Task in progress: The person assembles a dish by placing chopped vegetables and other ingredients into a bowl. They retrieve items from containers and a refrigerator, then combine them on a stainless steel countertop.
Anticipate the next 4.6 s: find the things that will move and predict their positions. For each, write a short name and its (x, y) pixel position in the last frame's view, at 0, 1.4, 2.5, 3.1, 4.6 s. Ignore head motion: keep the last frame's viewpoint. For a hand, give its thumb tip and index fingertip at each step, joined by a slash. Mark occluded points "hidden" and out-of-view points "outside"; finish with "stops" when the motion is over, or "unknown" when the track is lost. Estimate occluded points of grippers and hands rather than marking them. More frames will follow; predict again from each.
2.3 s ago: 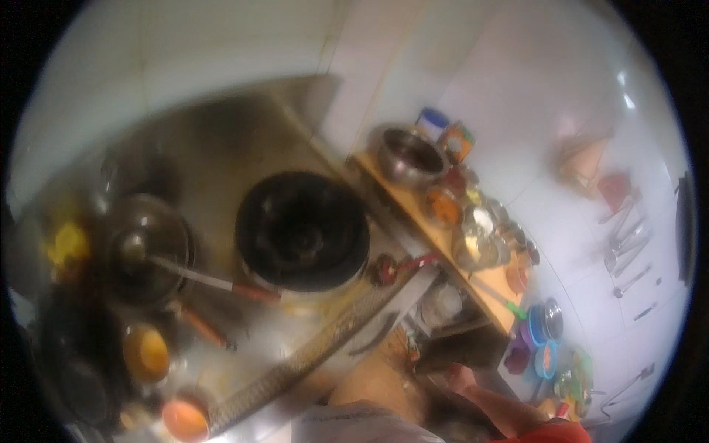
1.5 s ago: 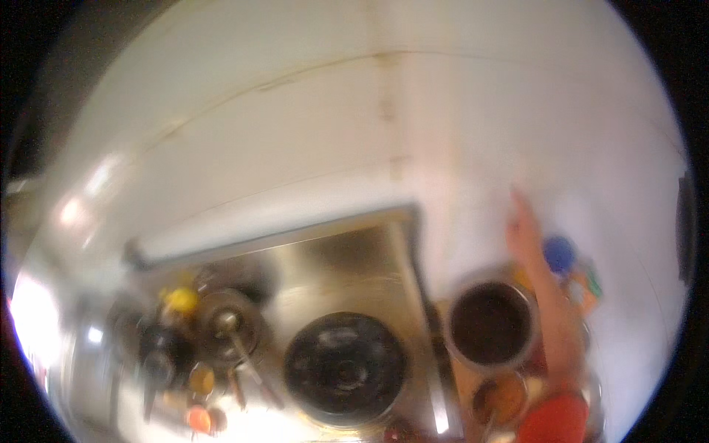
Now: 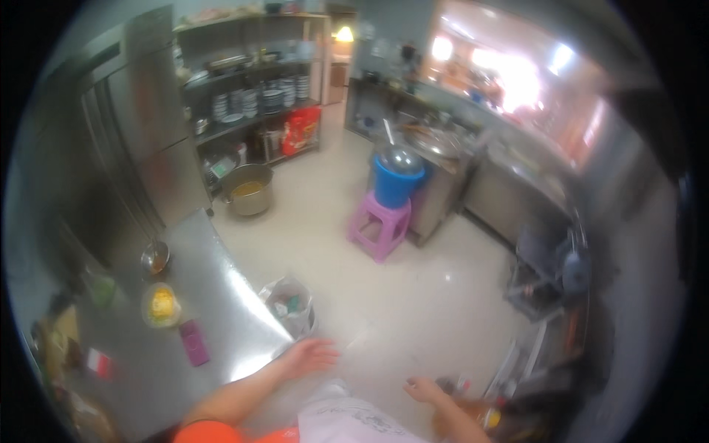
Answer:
white blue-rimmed bowl of carrots and greens: hidden hidden (84, 137) (84, 137) (165, 104)
stainless steel refrigerator door: (80, 166) (80, 166) (27, 228) (47, 202) (47, 202)
stainless steel refrigerator door: (142, 111) (142, 111) (110, 127) (126, 112) hidden
left hand: (320, 339)/(334, 343) (209, 212)/(204, 216) (47, 248)/(47, 253) (84, 149)/(80, 140) (166, 138)/(167, 133)
right hand: (406, 385)/(410, 381) (287, 194)/(289, 197) (127, 183)/(131, 176) (129, 181)/(134, 177) (171, 137)/(178, 141)

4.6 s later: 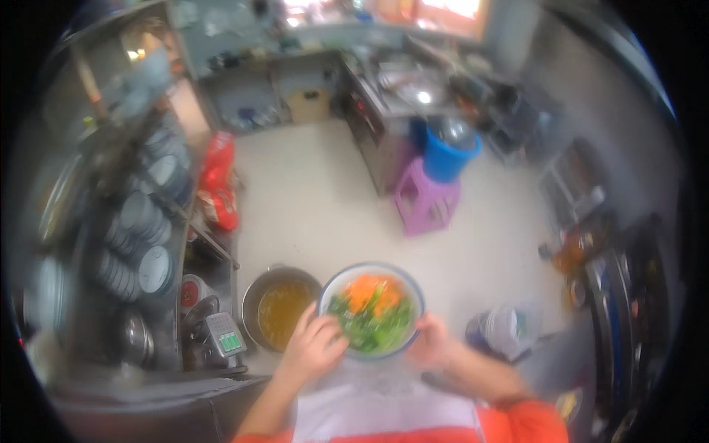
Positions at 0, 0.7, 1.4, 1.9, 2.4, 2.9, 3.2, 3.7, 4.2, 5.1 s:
white blue-rimmed bowl of carrots and greens: (371, 311) (373, 118) (324, 56) (319, 42) (331, 58) (366, 98) (402, 170) (492, 287) (524, 368) (540, 381)
bunch of dark leafy greens: hidden hidden hidden (310, 36) (331, 45) (374, 86) (421, 143) (516, 274) (543, 359) hidden
left hand: (345, 350)/(344, 341) (344, 164)/(348, 154) (317, 62)/(322, 60) (306, 37)/(310, 33) (329, 45)/(337, 41) (375, 84)/(383, 83) (421, 143)/(429, 144) (516, 275)/(522, 284) (543, 353)/(548, 359) (560, 369)/(563, 373)
right hand: (416, 322)/(391, 311) (391, 171)/(377, 160) (337, 81)/(331, 83) (329, 60)/(325, 62) (325, 76)/(333, 81) (345, 113)/(366, 126) (372, 177)/(391, 196) (469, 288)/(476, 297) (510, 378)/(511, 379) (545, 383)/(542, 386)

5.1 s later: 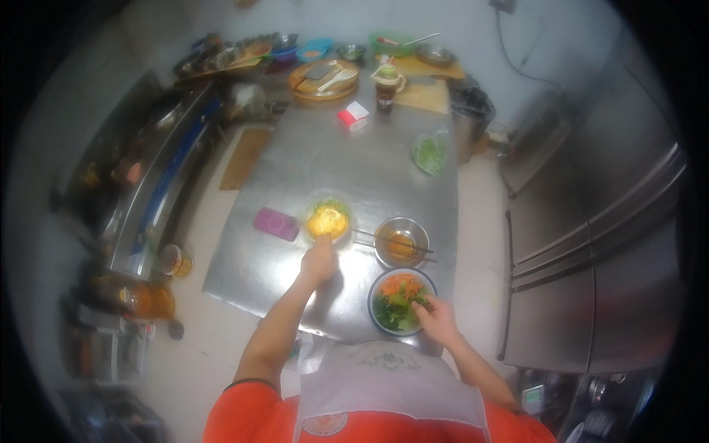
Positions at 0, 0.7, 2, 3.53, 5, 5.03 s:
clear plastic bowl with fried egg: (327, 221) (342, 296) (344, 296) (342, 296) stops
small bunch of leafy greens: (419, 299) (419, 299) (340, 266) (336, 275) stops
left hand: (332, 254)/(328, 239) (330, 287)/(329, 279) (337, 289)/(335, 286) (339, 293)/(335, 286) outside outside/(463, 442)
right hand: (415, 305)/(416, 302) (413, 303)/(416, 304) (340, 270)/(338, 260) (357, 285)/(350, 282) (387, 292)/(390, 284) (388, 292)/(390, 285)

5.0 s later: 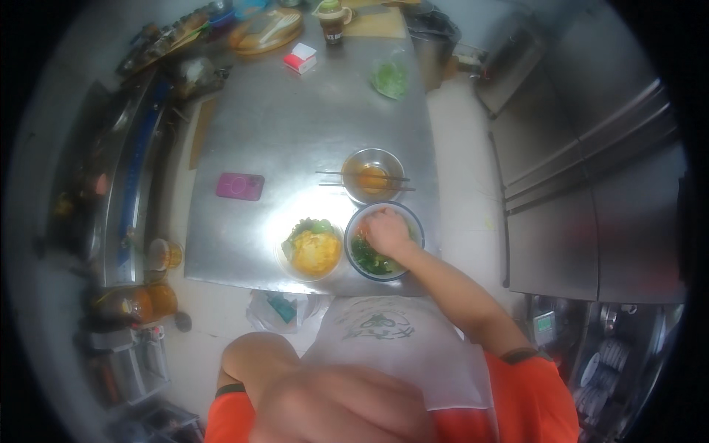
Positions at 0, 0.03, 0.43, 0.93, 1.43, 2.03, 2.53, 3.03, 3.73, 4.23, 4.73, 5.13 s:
orange carrot slices: hidden hidden (384, 225) (387, 227) (299, 245) (293, 247) (292, 247) (286, 248) stops
left hand: outside outside (317, 264)/(315, 249) (308, 267)/(302, 252) (283, 277)/(275, 261) (289, 266)/(287, 262) (286, 255)/(287, 252) (286, 258)/(287, 247) (292, 250)/(284, 245) (302, 256)/(299, 244) (295, 255)/(294, 250) (289, 251)/(290, 244)
right hand: (369, 233)/(370, 224) (369, 233)/(370, 225) (386, 233)/(383, 231) (393, 235)/(388, 233) (309, 243)/(310, 246) (315, 250)/(311, 244) (309, 252)/(309, 250) (326, 234)/(323, 230) (370, 230)/(371, 225) (369, 233)/(370, 227) (301, 235)/(295, 231) (381, 211)/(370, 214)

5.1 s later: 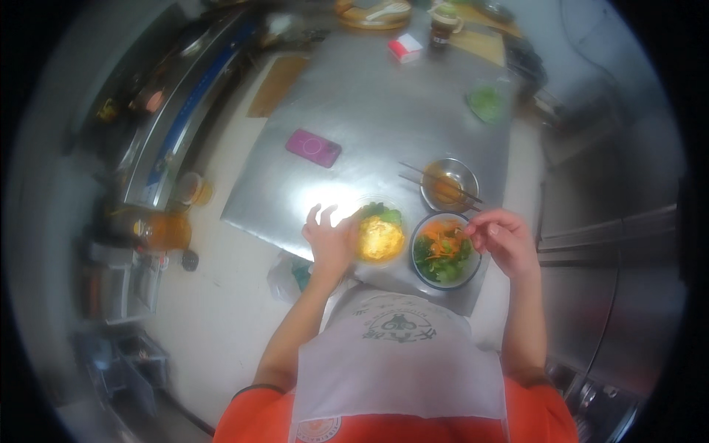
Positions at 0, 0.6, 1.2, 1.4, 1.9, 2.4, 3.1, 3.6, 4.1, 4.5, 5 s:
clear plastic bowl with fried egg: (378, 235) (378, 235) (378, 235) (378, 235) (378, 235) (378, 235) (378, 235) (369, 233) (365, 221) (362, 214) (357, 206)
left hand: (354, 228)/(357, 221) (352, 238)/(353, 232) (353, 226)/(358, 214) (352, 225)/(357, 215) (418, 243)/(431, 235) (346, 232)/(347, 224) (401, 243)/(403, 238) (353, 205)/(352, 189) (337, 202)/(337, 198) (334, 198)/(334, 195) (324, 193)/(324, 185)
right hand: (478, 224)/(467, 223) (489, 245)/(478, 247) (450, 254)/(449, 250) (448, 257)/(448, 255) (461, 232)/(445, 235) (458, 238)/(461, 228) (442, 243)/(432, 248) (452, 247)/(461, 232) (455, 253)/(461, 239) (455, 261)/(455, 248) (430, 270)/(432, 269)

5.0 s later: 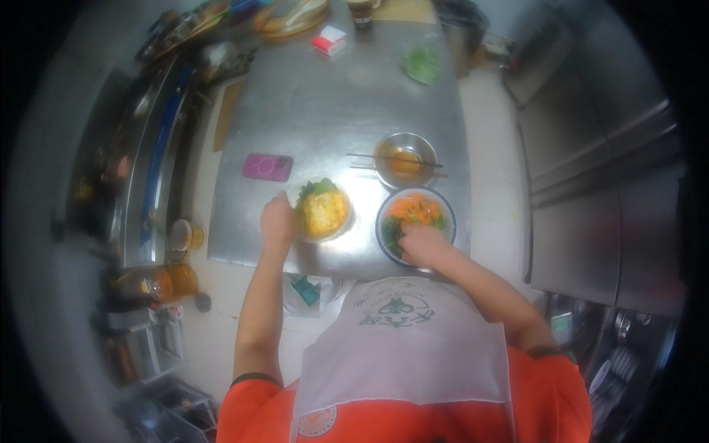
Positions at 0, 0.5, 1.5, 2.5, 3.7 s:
green vegetable leaf: hidden (421, 227) (425, 220) (425, 229) (308, 220)
left hand: (285, 208)/(283, 201) (379, 224)/(382, 215) (420, 233)/(422, 225) (426, 225)/(429, 221) (305, 229)/(301, 218)
right hand: (408, 251)/(410, 249) (436, 230)/(432, 229) (434, 219)/(426, 216) (429, 217)/(426, 214) (318, 224)/(314, 221)

